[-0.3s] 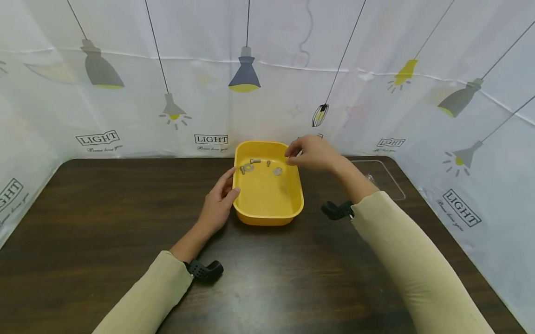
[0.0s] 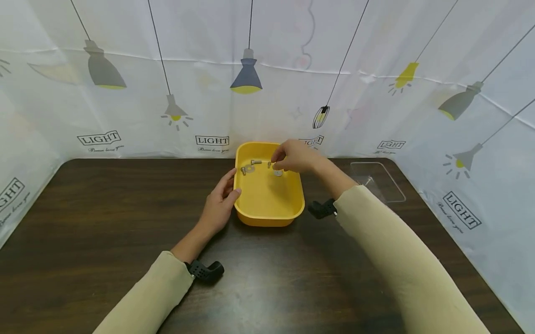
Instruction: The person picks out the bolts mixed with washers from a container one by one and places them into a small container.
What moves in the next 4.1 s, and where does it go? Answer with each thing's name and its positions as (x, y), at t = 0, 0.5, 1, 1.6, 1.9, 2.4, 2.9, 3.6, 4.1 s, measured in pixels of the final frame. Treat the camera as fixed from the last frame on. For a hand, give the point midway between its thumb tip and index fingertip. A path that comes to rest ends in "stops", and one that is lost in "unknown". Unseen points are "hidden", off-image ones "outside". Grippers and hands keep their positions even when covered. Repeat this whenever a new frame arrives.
long silver bolt: (256, 161) (256, 161) (256, 161) (254, 163) (253, 164) (253, 164) (258, 166) (272, 167) (284, 166)
right hand: (280, 167) (267, 163) (263, 161) (262, 166) (262, 166) (263, 168) (268, 168) (280, 171) (293, 167)

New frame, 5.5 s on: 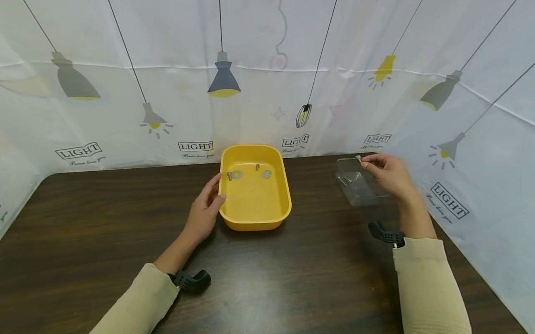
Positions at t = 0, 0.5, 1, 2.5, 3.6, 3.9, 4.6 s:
long silver bolt: (360, 160) (351, 167) (350, 170) (349, 175) (342, 177) stops
right hand: (366, 163) (358, 170) (357, 173) (355, 177) (324, 150) (300, 154) (268, 162)

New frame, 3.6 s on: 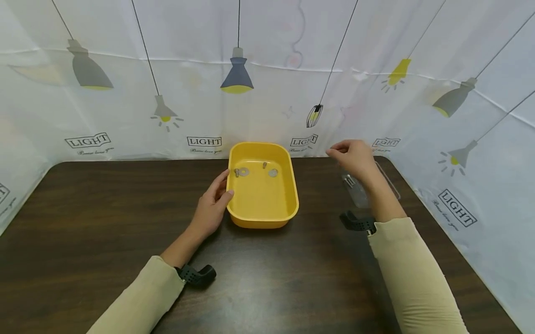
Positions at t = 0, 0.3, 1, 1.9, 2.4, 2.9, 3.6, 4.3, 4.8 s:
small silver bolt: (264, 165) (264, 165) (264, 165) (261, 165) (259, 164) (257, 164) (259, 163) (262, 161) (281, 162)
right hand: (334, 152) (309, 154) (276, 161) (268, 165) (269, 165) (264, 165) (266, 168) (269, 163) (287, 164)

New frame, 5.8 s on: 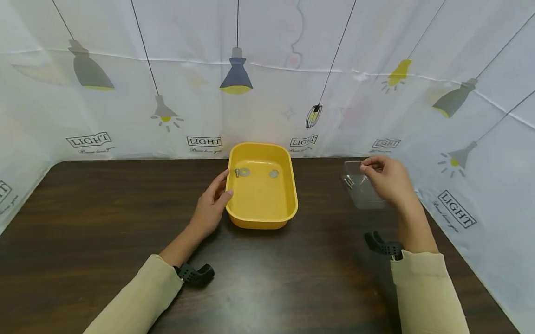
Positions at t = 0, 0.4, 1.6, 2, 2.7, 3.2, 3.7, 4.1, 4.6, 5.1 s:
small silver bolt: (362, 166) (368, 171) hidden hidden (362, 188) stops
right hand: (365, 166) (373, 171) (366, 187) (365, 187) (369, 179) (369, 156) (325, 159) (274, 170) (252, 171) (247, 170)

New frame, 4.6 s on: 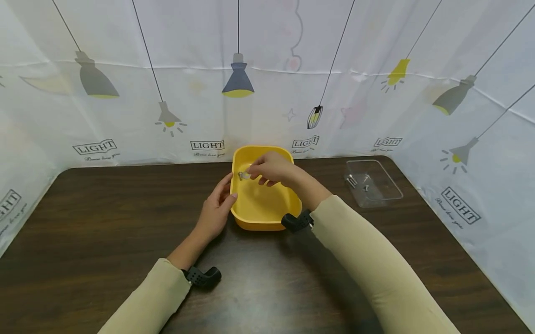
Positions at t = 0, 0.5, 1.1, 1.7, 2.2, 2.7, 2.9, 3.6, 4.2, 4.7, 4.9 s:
medium silver bolt: (241, 175) (241, 175) (240, 174) (238, 175) (238, 175) (239, 173) (242, 172) (290, 174) (343, 168) (363, 167) (364, 168)
right hand: (255, 173) (251, 172) (247, 175) (246, 178) (246, 178) (246, 177) (249, 174) (297, 174) (347, 169) (366, 167) (365, 169)

